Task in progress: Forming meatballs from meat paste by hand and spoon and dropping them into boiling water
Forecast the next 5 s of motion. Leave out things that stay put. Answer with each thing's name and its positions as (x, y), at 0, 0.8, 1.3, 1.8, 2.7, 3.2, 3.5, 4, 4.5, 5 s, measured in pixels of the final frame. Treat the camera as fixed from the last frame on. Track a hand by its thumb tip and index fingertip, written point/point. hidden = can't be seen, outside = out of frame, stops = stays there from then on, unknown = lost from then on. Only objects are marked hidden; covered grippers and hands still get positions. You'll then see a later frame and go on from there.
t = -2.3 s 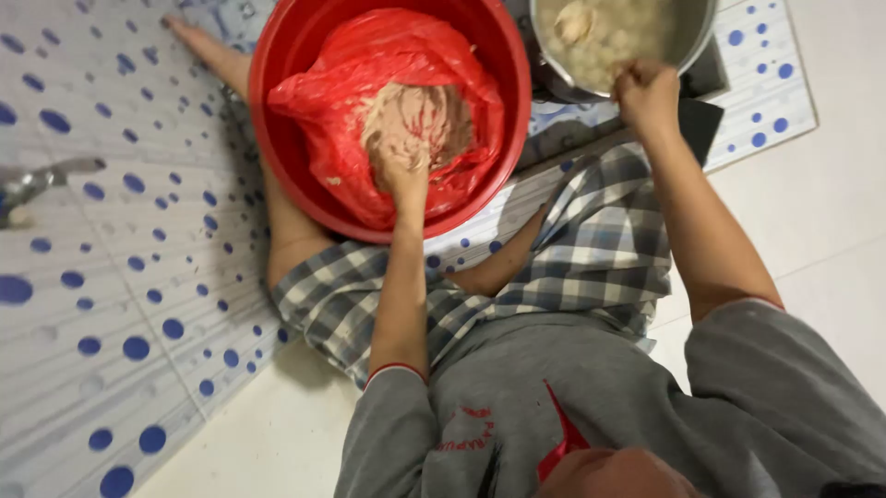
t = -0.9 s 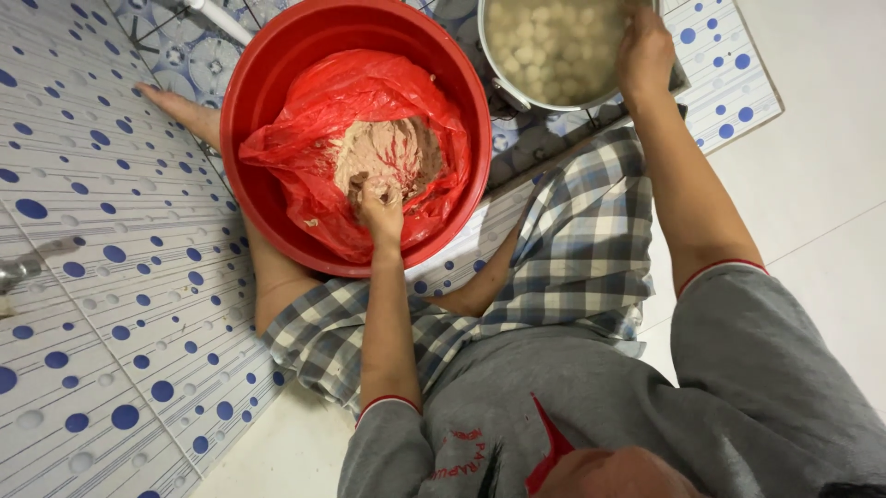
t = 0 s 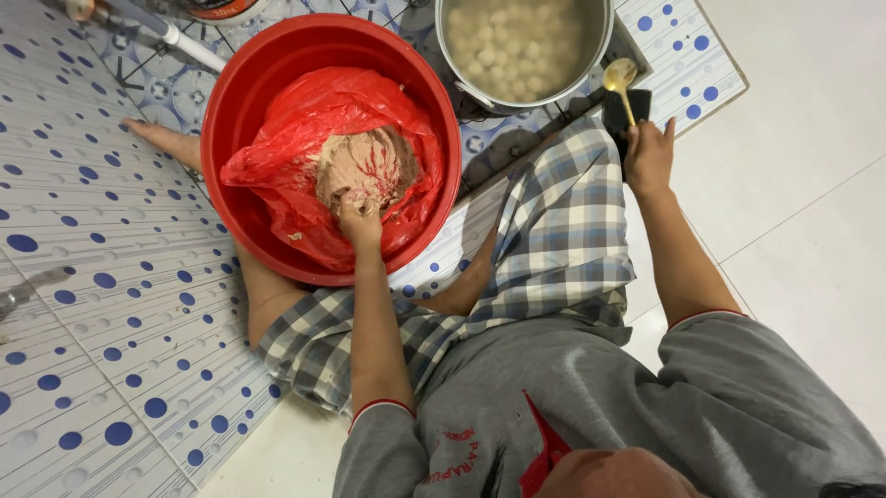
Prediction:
gold metal spoon: (623, 89) (533, 66) (459, 97) (460, 92) (462, 88) (467, 88) (469, 89) (470, 82) (468, 80) (465, 76)
lump of meat paste: (363, 167) (363, 167) (365, 164) (360, 175) (364, 169) (368, 169) (368, 172) (363, 170) (319, 190) (308, 189)
left hand: (370, 195)/(359, 187) (373, 200)/(363, 188) (387, 185)/(368, 177) (399, 199)/(395, 201) (350, 195)/(344, 172) (362, 195)/(363, 200) (377, 198)/(359, 207) (375, 182)/(366, 184) (303, 187)/(314, 188) (316, 175)/(306, 170)
right hand: (629, 123)/(631, 131) (560, 97)/(558, 110) (493, 129)/(501, 135) (494, 125)/(498, 131) (493, 122)/(496, 136) (499, 121)/(502, 138) (499, 120)/(505, 132) (499, 112)/(504, 130) (496, 108)/(503, 123) (496, 106)/(498, 116)

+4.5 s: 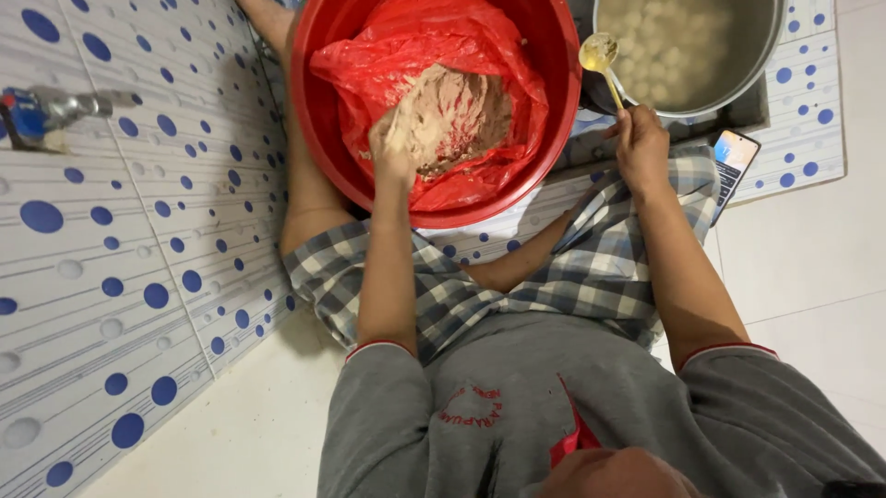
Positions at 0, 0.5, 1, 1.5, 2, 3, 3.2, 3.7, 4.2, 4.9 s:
gold metal spoon: (606, 69) (609, 63) (603, 61) (607, 57) (608, 56) (608, 56) (609, 56) (608, 57) (608, 58) (593, 54)
left hand: (402, 106)/(411, 112) (422, 100)/(416, 91) (420, 108)/(443, 121) (450, 137)/(445, 101) (447, 109)/(447, 98) (466, 120)/(444, 99) (462, 124)/(449, 99) (459, 93)/(455, 104) (466, 110)/(453, 97) (474, 108)/(462, 79)

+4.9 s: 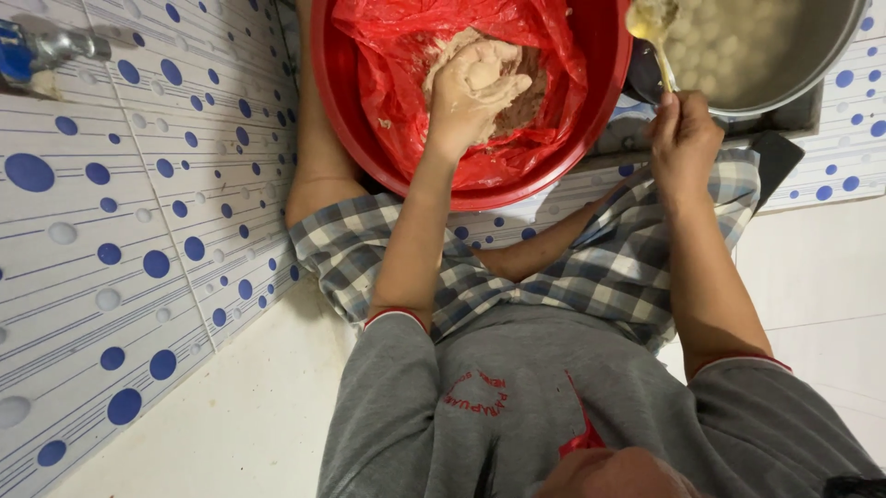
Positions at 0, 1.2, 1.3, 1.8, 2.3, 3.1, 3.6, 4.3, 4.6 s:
gold metal spoon: (656, 39) (528, 94) (529, 101) (758, 28) (772, 30) (776, 40) (779, 36) (769, 22) (765, 20)
pale meatball: (480, 75) (510, 87) (511, 94) (750, 12) hidden hidden hidden hidden hidden
left hand: (520, 86)/(511, 53) (506, 95)/(501, 93) (510, 100)/(494, 90) (487, 116)/(492, 115) (488, 102)/(487, 103) (485, 127)/(463, 81) (484, 121)/(483, 124) (425, 58)/(457, 47) (427, 69)/(461, 89)
right hand: (670, 96)/(663, 108) (569, 138)/(565, 127) (574, 138)/(567, 136) (768, 74)/(763, 70) (782, 71)/(783, 62) (768, 100)/(763, 90) (768, 93)/(761, 84) (760, 79)/(752, 70) (755, 76)/(751, 66)

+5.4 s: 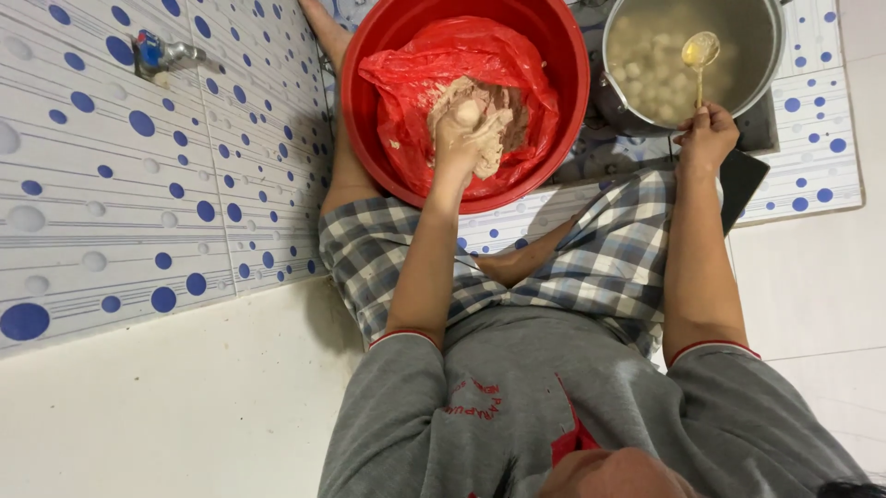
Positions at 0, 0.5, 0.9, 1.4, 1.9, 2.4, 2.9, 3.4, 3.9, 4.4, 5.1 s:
gold metal spoon: (700, 65) (705, 64) (707, 64) (705, 65) (706, 65) (704, 67) (710, 71) (570, 80) (512, 117) (514, 138) (724, 125)
lump of meat paste: (478, 127) (480, 126) (482, 124) (481, 122) (480, 121) (483, 126) (492, 125) (493, 135) (483, 133) (479, 123) (490, 141)
pale meatball: (468, 112) (477, 119) (476, 109) (479, 115) (479, 117) (479, 118) (485, 122) (491, 127) (486, 121) (496, 134) (708, 116)
left hand: (496, 125)/(483, 100) (499, 130)/(500, 110) (507, 124)/(497, 101) (503, 131)/(501, 105) (475, 97)/(487, 125) (493, 133)/(493, 111) (511, 125)/(508, 110) (512, 137)/(508, 120) (513, 135)/(506, 125) (502, 144)/(500, 134) (485, 159)/(495, 153)
right hand: (705, 108)/(698, 102) (709, 107)/(703, 101) (710, 108)/(704, 101) (708, 109)/(702, 101) (708, 109)/(702, 102) (708, 110)/(703, 104) (713, 112)/(708, 105) (615, 130)/(602, 114) (547, 153)/(538, 139) (548, 170)/(540, 165) (738, 157)/(736, 149)

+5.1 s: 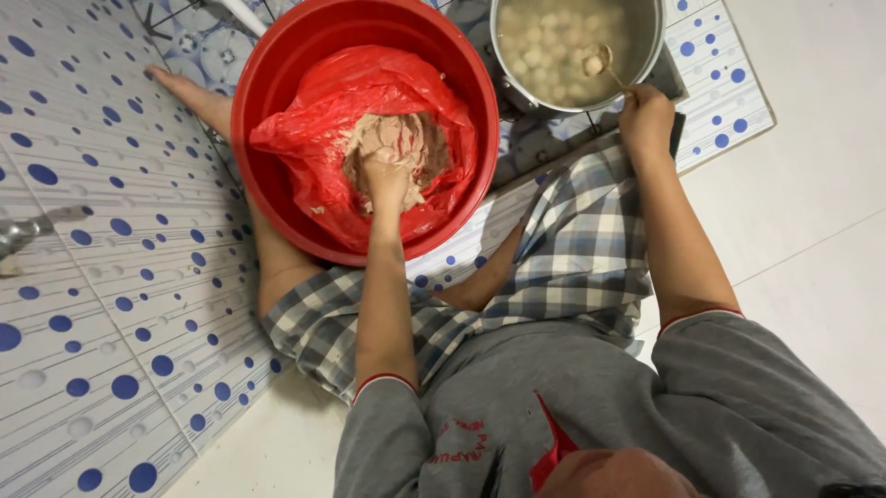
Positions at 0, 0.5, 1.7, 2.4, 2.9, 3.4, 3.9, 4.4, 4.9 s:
gold metal spoon: (609, 69) (533, 85) (426, 177) (403, 119) (404, 112) (405, 113) (405, 113) (415, 106) (416, 98)
lump of meat paste: (395, 152) (398, 153) (377, 152) (386, 152) (381, 154) (383, 159) (379, 166) (394, 152) (414, 138)
pale meatball: hidden hidden hidden hidden hidden (371, 169) (376, 165) (383, 160) (390, 155)
left hand: (397, 172)/(404, 163) (409, 144)/(411, 147) (408, 144)/(395, 141) (388, 166)/(374, 174) (357, 161)/(367, 152) (396, 167)/(386, 158) (393, 158)/(392, 153) (410, 157)/(396, 146) (412, 134)/(424, 132)
right hand: (632, 97)/(628, 89) (575, 113)/(567, 113) (462, 185)/(456, 184) (444, 140)/(434, 130) (442, 135)/(433, 127) (444, 139)/(435, 126) (442, 138)/(435, 126) (453, 135)/(445, 123) (454, 132)/(445, 115)

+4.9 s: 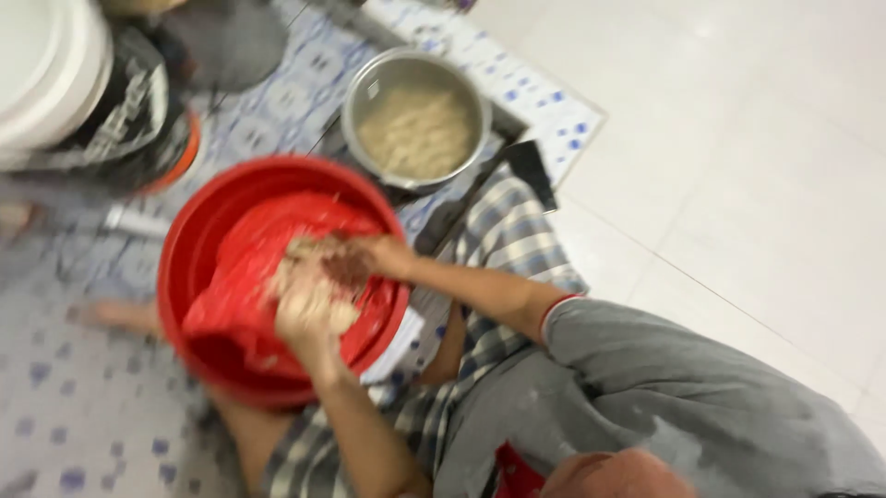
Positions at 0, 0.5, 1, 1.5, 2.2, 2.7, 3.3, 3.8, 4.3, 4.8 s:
gold metal spoon: (316, 250) (317, 249) (316, 251) (318, 246) (305, 227) (307, 231) (297, 230) (274, 259) (296, 284) (314, 288)
lump of meat paste: (316, 286) (322, 292) (317, 294) (307, 283) (312, 274) (311, 274) (299, 281) (290, 289) (290, 298) (305, 290)
pale meatball: (300, 309) (295, 304) (281, 308) (274, 288) (265, 266) hidden hidden (279, 281) (288, 288) (299, 296)
left hand: (313, 284)/(322, 278) (264, 291)/(308, 299) (288, 281)/(300, 290) (289, 266)/(284, 261) (280, 251)/(276, 247) (290, 249)/(283, 251) (284, 259)/(276, 265) (311, 263)/(296, 271) (316, 271)/(308, 277) (334, 280)/(324, 275)
right hand: (358, 260)/(346, 252) (354, 255)/(343, 249) (351, 256)/(342, 251) (357, 250)/(344, 246) (348, 231)/(338, 230) (352, 236)/(341, 235) (349, 239)/(338, 237) (335, 262)/(318, 259) (344, 285)/(330, 282) (362, 287)/(353, 287)

